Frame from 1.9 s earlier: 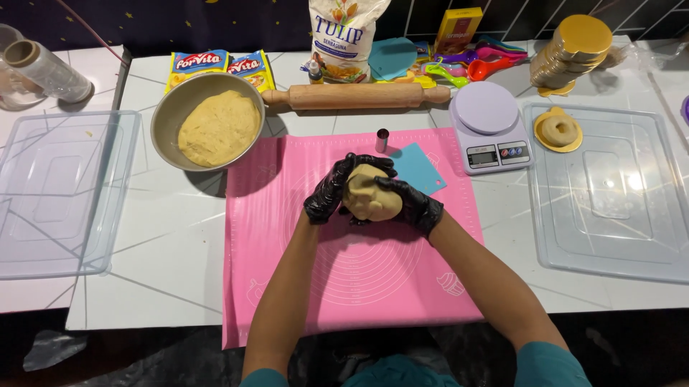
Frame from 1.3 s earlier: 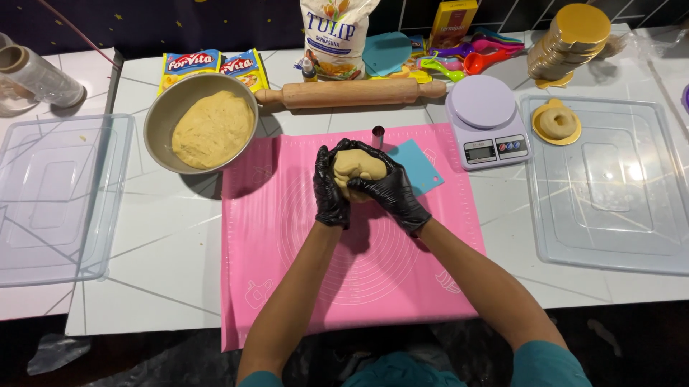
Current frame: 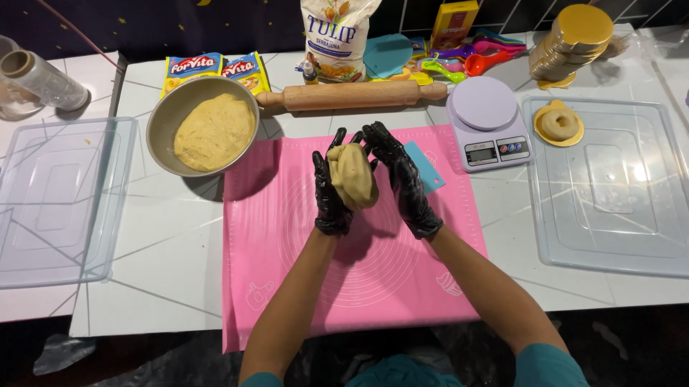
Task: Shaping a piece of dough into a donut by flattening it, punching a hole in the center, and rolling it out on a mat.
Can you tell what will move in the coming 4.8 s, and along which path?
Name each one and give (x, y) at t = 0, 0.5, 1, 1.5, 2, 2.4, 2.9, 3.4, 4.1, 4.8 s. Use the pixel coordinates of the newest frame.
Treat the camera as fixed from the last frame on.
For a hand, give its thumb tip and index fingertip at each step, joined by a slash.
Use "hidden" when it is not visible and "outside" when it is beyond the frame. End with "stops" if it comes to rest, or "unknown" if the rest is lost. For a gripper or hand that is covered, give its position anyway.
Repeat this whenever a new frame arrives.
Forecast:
large dough lump: (353, 176) (374, 177) (374, 174) (378, 184) (371, 170) (378, 179) (361, 174) (367, 172) (357, 180) (375, 193)
left hand: (349, 156)/(335, 154) (367, 164)/(357, 146) (365, 169)/(371, 157) (346, 172)/(349, 150) (373, 175)/(359, 157) (384, 170)/(380, 152) (351, 167)/(338, 153) (359, 173)/(341, 159) (335, 159)/(337, 154) (394, 216)/(390, 154)
right hand: (394, 158)/(377, 135) (385, 162)/(376, 142) (374, 180)/(370, 169) (380, 178)/(383, 163) (366, 160)/(364, 153) (400, 160)/(402, 147) (358, 175)/(361, 163) (386, 159)/(383, 154) (375, 159)/(370, 154) (404, 160)/(402, 152)

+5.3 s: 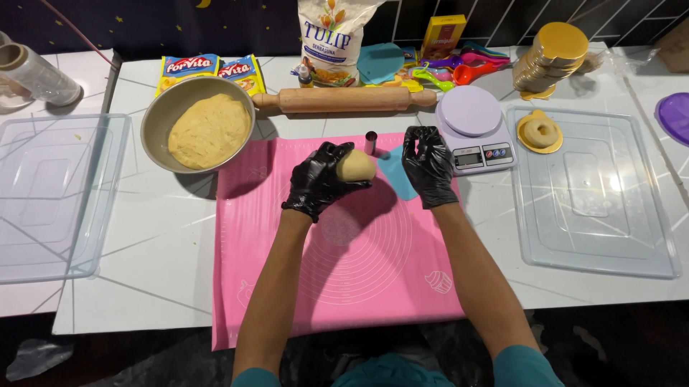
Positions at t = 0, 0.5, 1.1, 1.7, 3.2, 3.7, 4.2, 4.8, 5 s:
large dough lump: (354, 168) (353, 182) (350, 185) (349, 186) stops
light blue dough scraper: (397, 173) (395, 166) (370, 181) (353, 186) (336, 186) (328, 170) (319, 162) (339, 186) (340, 184)
left hand: (365, 190)/(353, 149) (364, 210)/(356, 151) (357, 196)/(351, 164) (362, 209)/(344, 155) (355, 209)/(347, 166) (356, 206)/(346, 167) (355, 207)/(346, 166) (359, 212)/(348, 170) (359, 213)/(348, 170)
right hand: (406, 134)/(411, 133) (390, 180)/(419, 146) (375, 174)/(393, 149) (368, 173)/(387, 133) (362, 172)/(369, 138) (356, 173)/(361, 145) (345, 168)/(354, 143) (365, 182)/(370, 156) (364, 185)/(367, 163)

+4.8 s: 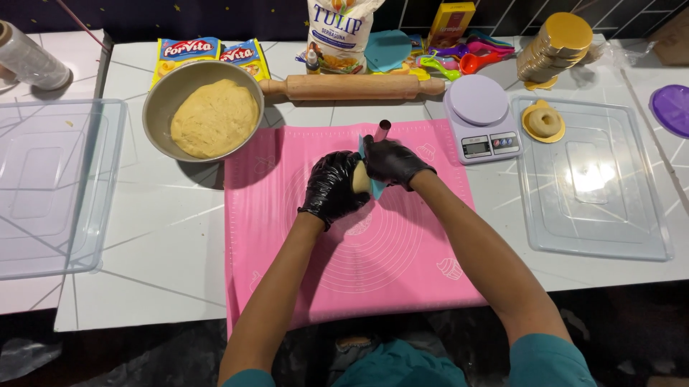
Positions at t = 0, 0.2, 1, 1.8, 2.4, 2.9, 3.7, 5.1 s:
large dough lump: (358, 178) (359, 179) (359, 177) (357, 176) (337, 161) (294, 156) (222, 113) (227, 115)
small dough piece: hidden hidden hidden hidden (375, 170) (375, 170) (375, 170) (385, 152)
light blue dough scraper: (370, 170) (371, 170) (363, 152) (361, 148) (429, 115) (413, 145) stops
left hand: (371, 200)/(360, 157) (371, 200)/(360, 157) (369, 194)/(358, 155) (367, 192)/(356, 152) (354, 175)/(340, 142) (273, 140)/(291, 131) (171, 130)/(188, 114) (321, 132)/(295, 112)
right hand: (378, 169)/(381, 143) (377, 172)/(378, 150) (371, 157)/(371, 130) (364, 148)/(370, 133) (434, 101)/(438, 99) (412, 132)/(430, 125) (412, 134)/(427, 128) (388, 150)/(384, 138)

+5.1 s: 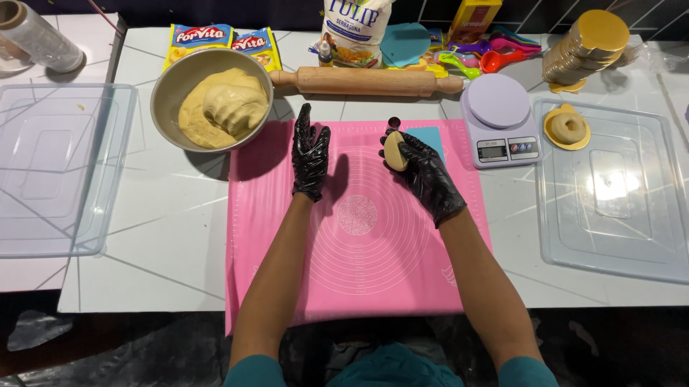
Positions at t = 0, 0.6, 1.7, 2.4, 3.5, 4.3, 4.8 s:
small dough piece: (394, 151) (365, 170) (366, 179) stops
wooden rolling pin: (366, 82) (366, 82) (365, 80) (380, 96) (373, 163) (375, 176) (375, 185)
left hand: (328, 126)/(303, 104) (328, 127)/(303, 102) (322, 127)/(306, 105) (341, 132)/(315, 108) (341, 136)/(307, 110) (343, 167)/(313, 136) (346, 188)/(318, 155)
right hand: (396, 150)/(394, 136) (368, 160)/(369, 148) (400, 96)/(406, 58) (425, 121)/(433, 78) (409, 182)/(412, 141) (413, 192)/(427, 152) (419, 208)/(427, 173)

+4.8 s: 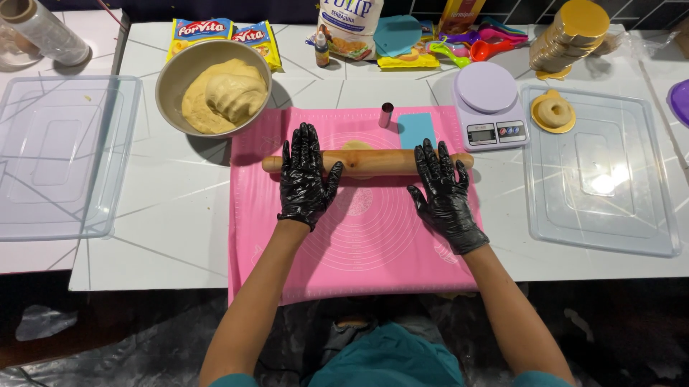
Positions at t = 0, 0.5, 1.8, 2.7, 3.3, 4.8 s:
wooden rolling pin: (368, 162) (368, 169) (372, 200) (367, 138) stops
left hand: (341, 167)/(315, 136) (339, 186)/(316, 153) (326, 210)/(318, 179) (321, 111)/(312, 118) (328, 105)/(313, 115) (324, 115)/(302, 94)
right hand: (410, 185)/(416, 150) (415, 196)/(418, 168) (406, 218)/(406, 177) (398, 121)/(416, 116) (402, 109)/(423, 101) (399, 114)/(428, 87)

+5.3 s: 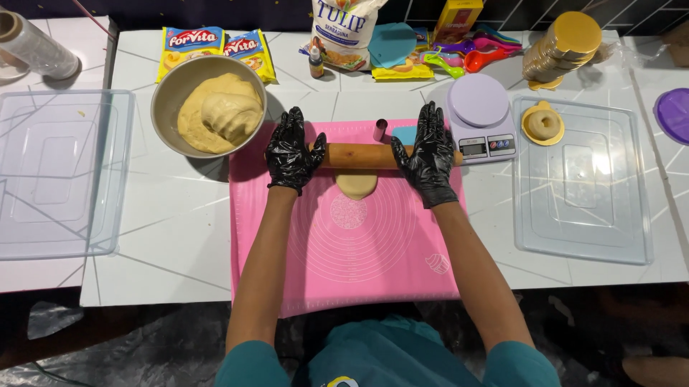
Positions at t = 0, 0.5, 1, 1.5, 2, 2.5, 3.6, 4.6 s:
wooden rolling pin: (363, 157) (364, 182) (363, 159) (363, 167) (364, 193) (364, 167) (364, 170) (362, 160)
left hand: (323, 137)/(297, 113) (325, 193)/(306, 164) (321, 144)/(305, 146) (321, 160)/(306, 159) (322, 207)/(308, 179) (329, 158)/(312, 156) (327, 160)/(311, 159) (323, 140)/(309, 148)
right hand: (394, 137)/(425, 109) (395, 193)/(418, 160) (393, 142)/(414, 134) (395, 160)/(415, 137) (397, 208)/(425, 179) (387, 157)/(420, 143) (388, 167)/(410, 160) (393, 143)/(406, 152)

